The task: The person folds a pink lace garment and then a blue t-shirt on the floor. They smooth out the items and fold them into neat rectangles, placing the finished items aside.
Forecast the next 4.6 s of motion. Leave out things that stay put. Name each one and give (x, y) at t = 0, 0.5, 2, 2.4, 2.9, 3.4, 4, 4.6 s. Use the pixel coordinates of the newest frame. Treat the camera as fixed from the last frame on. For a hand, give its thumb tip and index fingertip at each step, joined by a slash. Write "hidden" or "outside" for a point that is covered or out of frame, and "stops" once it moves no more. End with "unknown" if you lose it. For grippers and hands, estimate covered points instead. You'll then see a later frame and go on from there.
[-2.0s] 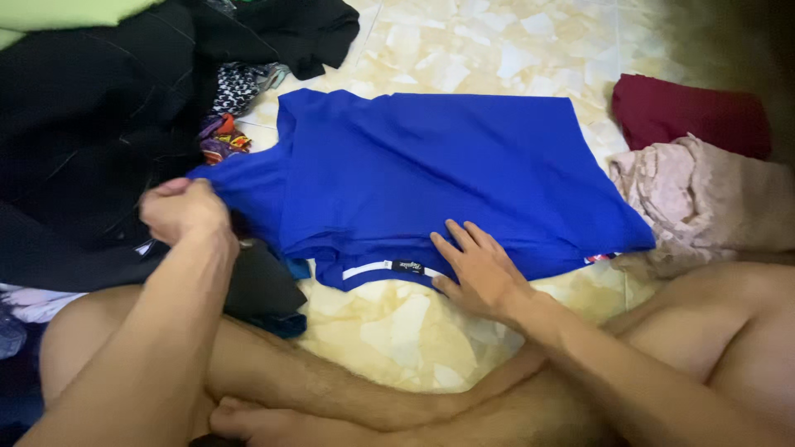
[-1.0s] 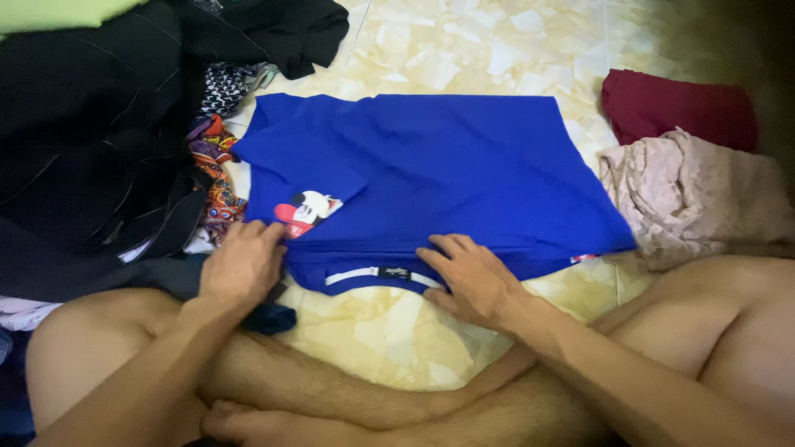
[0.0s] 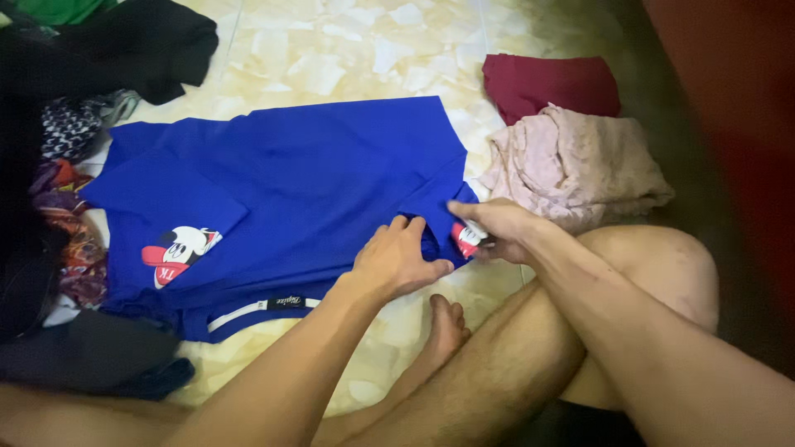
blue t-shirt: (283, 205) (303, 203) (312, 205) (309, 206) (308, 207) (306, 210) (297, 210) (297, 210)
left hand: (446, 274)/(424, 229) (452, 275)/(445, 218) (205, 286)/(205, 274) (180, 270)/(165, 272) (179, 285)/(153, 289) (178, 276)/(161, 287) (6, 288)/outside (146, 283)/(113, 277)
right hand: (445, 203)/(459, 222) (544, 160)/(553, 160) (441, 205)/(460, 200) (451, 235)/(459, 236) (454, 239)/(463, 228) (473, 204)/(478, 205) (471, 204)/(478, 201) (460, 205)/(475, 204)

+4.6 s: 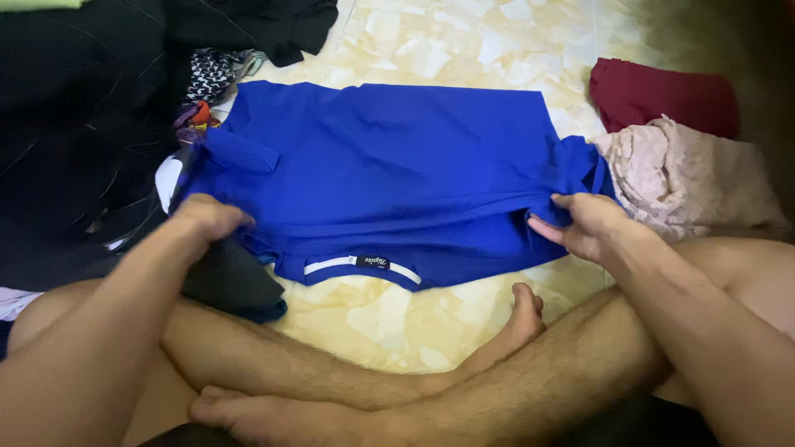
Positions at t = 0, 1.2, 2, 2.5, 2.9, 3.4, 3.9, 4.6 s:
blue t-shirt: (391, 180) (386, 185) (377, 182) (400, 185) (397, 184) (407, 189) (333, 179) (350, 186)
left hand: (251, 223)/(222, 213) (427, 269)/(410, 223) (218, 185)/(204, 184) (327, 245)/(319, 192) (322, 236)/(305, 203) (393, 277)/(354, 227) (360, 220)/(346, 230) (351, 246)/(329, 254)
right hand: (552, 201)/(563, 204) (615, 201)/(624, 204) (517, 215)/(540, 215) (514, 221)/(542, 211) (514, 223)/(533, 219) (552, 206)/(568, 202) (306, 220)/(307, 204) (446, 212)/(454, 212)

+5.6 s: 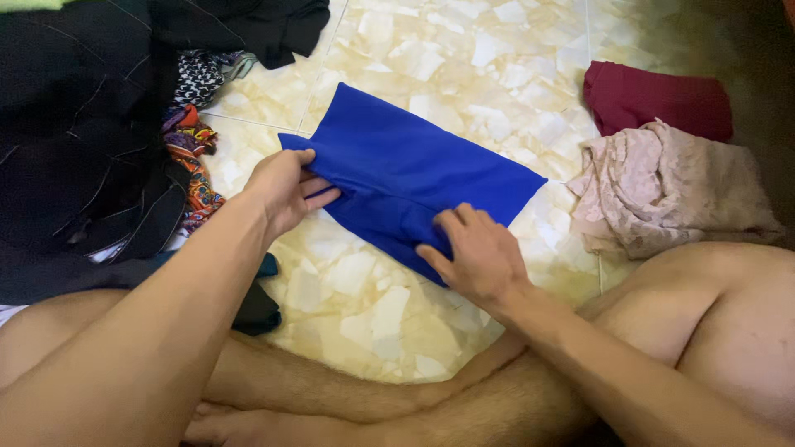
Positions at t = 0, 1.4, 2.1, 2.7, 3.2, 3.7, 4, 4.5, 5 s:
blue t-shirt: (410, 180) (386, 224) (437, 219) (442, 218) (405, 239) (405, 228) (420, 228) (403, 228) (406, 223)
left hand: (317, 158)/(314, 159) (319, 231)/(284, 237) (456, 198)/(442, 168) (440, 324)/(447, 244) (336, 296)/(371, 265) (415, 298)/(395, 241) (410, 290)/(414, 278) (368, 288)/(374, 263) (390, 213)/(401, 259)
right hand: (430, 245)/(443, 236) (401, 300)/(417, 242) (473, 169)/(430, 202) (440, 188)/(463, 180) (463, 218)/(464, 217) (446, 200)/(447, 203) (478, 206)/(484, 212) (470, 239)/(482, 244) (471, 220)/(456, 222)

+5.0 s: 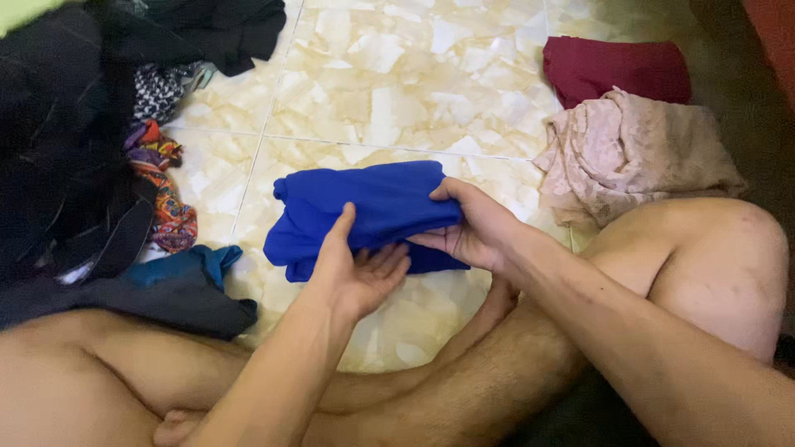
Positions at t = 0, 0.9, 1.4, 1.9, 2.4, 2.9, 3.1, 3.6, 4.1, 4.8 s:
blue t-shirt: (370, 214) (373, 221) (378, 228) (375, 227) (381, 231) (375, 237) (378, 238) (378, 253) (384, 247) (375, 249)
left hand: (351, 205)/(373, 251) (276, 254)/(299, 257) (305, 249)/(274, 222) (370, 228)/(349, 190) (347, 217)/(317, 195) (348, 259)/(318, 276) (339, 255)/(315, 279) (369, 283)/(354, 248) (369, 232)/(352, 247) (352, 229)/(335, 245)
right hand: (433, 204)/(420, 207) (426, 200)/(436, 202) (446, 202)/(462, 187) (379, 233)/(395, 192) (367, 282)/(379, 232) (341, 357)/(329, 261) (385, 332)/(349, 260) (395, 253)/(400, 239) (398, 241)/(423, 217) (406, 224)/(426, 233)

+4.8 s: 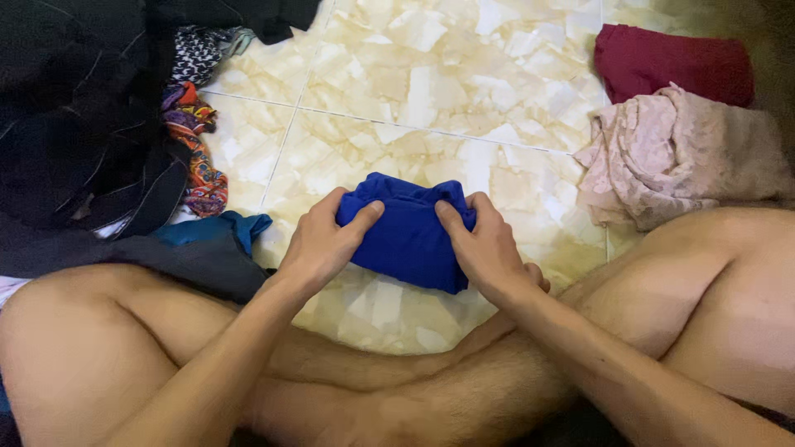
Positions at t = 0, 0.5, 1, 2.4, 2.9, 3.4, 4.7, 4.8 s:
blue t-shirt: (405, 231) (398, 218) (372, 240) (390, 253) (406, 249) (392, 209) stops
left hand: (384, 208)/(364, 223) (343, 180)/(322, 178) (396, 274)/(357, 238) (356, 230)/(324, 197) (381, 247)/(355, 235) (348, 212)/(318, 201) (344, 248)/(311, 240) (339, 252)/(321, 254)
right hand: (439, 208)/(457, 219) (376, 288)/(383, 240) (385, 264)/(388, 213) (408, 230)/(420, 191) (455, 221)/(469, 226) (413, 259)/(439, 280) (421, 222)/(459, 199) (422, 230)/(461, 228)

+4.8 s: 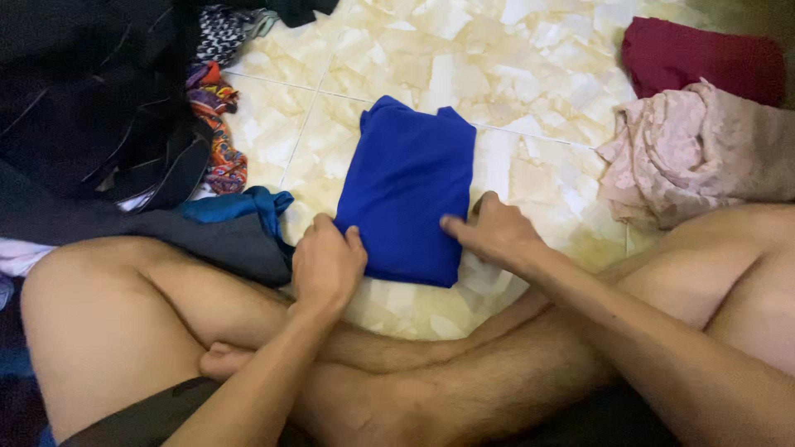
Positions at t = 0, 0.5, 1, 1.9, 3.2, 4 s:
blue t-shirt: (407, 194) (435, 205) (428, 187) (428, 185) (428, 188) (436, 181)
left hand: (357, 235)/(338, 237) (368, 218)/(364, 237) (378, 231)/(385, 250) (420, 234)/(411, 208) (356, 215)/(345, 212) (364, 184)/(368, 189)
right hand: (442, 218)/(480, 219) (495, 195)/(539, 216) (496, 200)/(529, 216) (440, 222)/(450, 182) (490, 213)/(519, 189) (476, 215)/(483, 198)

